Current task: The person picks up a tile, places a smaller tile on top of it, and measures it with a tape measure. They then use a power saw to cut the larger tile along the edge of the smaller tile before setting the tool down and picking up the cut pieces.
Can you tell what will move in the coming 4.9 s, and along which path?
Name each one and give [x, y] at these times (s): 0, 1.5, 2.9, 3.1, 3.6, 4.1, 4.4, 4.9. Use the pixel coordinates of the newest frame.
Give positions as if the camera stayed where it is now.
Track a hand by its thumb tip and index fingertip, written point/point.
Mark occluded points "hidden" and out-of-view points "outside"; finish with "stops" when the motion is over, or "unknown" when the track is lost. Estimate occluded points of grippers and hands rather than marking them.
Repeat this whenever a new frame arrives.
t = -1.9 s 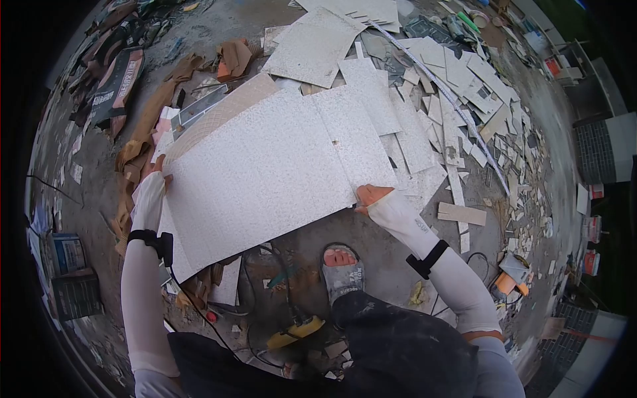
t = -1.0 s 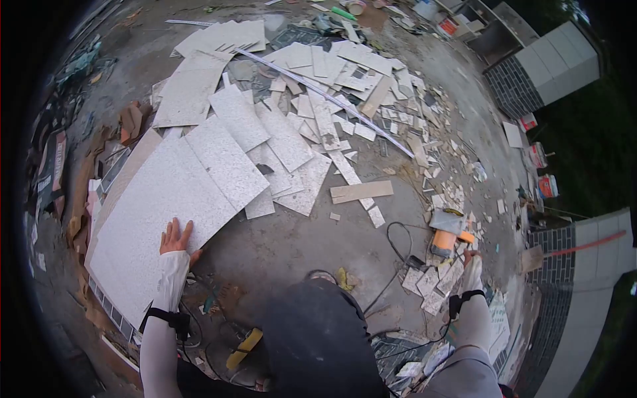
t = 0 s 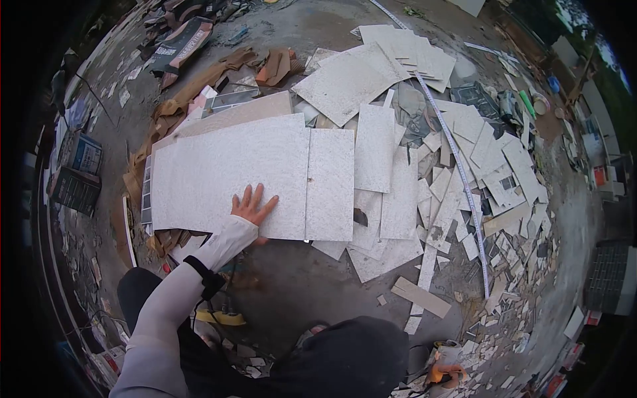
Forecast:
orange and grey power saw: [446, 368] [311, 121] [335, 264] [346, 273] [362, 277] [362, 273] [364, 269] [354, 252]
larger white speckled tile: [330, 184] [330, 184] [330, 184] [330, 184] [330, 184] [333, 173] [334, 171] [342, 162]
right hand: [489, 349]/[487, 344] [342, 125]/[343, 128] [347, 288]/[350, 280] [359, 302]/[362, 291] [376, 304]/[382, 292] [379, 300]/[383, 288] [385, 295]/[388, 283] [386, 276]/[388, 261]

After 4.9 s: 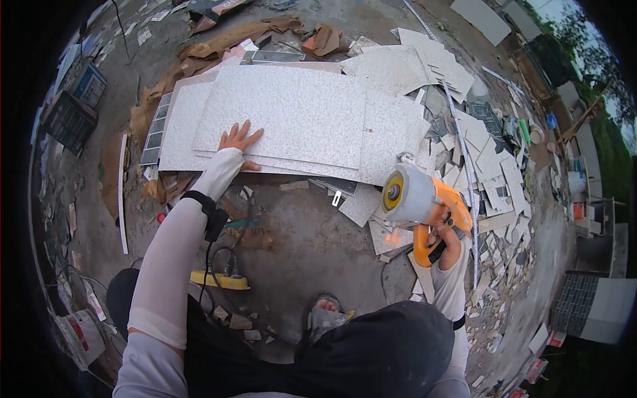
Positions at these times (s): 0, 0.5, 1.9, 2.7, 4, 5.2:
orange and grey power saw: [422, 202] [432, 172] [396, 81] [394, 84] [392, 96] [395, 117]
larger white speckled tile: [388, 135] [362, 96] stops
left hand: [257, 174]/[260, 131] [299, 158]/[295, 120] unknown
right hand: [442, 227]/[442, 215] [452, 194]/[452, 184] [412, 82]/[411, 82] [411, 88]/[410, 87] [410, 100]/[409, 100] [414, 123]/[412, 122]

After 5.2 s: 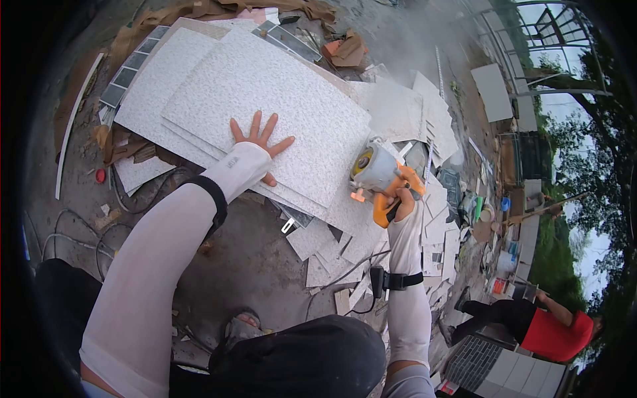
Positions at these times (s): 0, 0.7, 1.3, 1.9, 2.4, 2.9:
orange and grey power saw: [383, 175] [377, 184] [372, 193] [369, 206] [365, 214] [362, 222]
right hand: [399, 190]/[397, 188] [393, 198]/[392, 194] [391, 208]/[389, 204] [388, 220]/[385, 217] [382, 232]/[381, 226] [379, 238]/[378, 235]

